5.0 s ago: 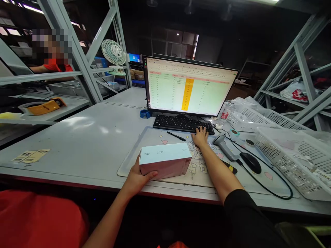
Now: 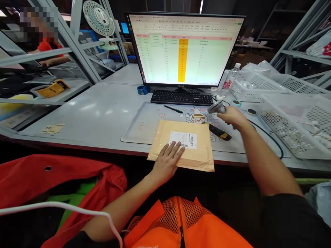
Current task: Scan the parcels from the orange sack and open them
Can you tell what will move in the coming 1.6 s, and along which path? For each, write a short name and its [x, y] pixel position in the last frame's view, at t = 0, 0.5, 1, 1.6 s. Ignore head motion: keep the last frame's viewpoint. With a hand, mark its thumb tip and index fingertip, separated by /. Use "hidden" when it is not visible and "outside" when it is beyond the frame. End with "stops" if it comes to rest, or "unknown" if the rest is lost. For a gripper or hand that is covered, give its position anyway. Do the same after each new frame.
tan padded envelope: [182, 145] [183, 146] [153, 136] [154, 136]
gray barcode scanner: [218, 108] [215, 118] [218, 116] [221, 114]
left hand: [176, 164]/[184, 148] [174, 164]/[182, 148] [155, 157]/[155, 137] [155, 148]/[155, 132]
right hand: [217, 119]/[221, 119] [214, 124]/[218, 125] unknown

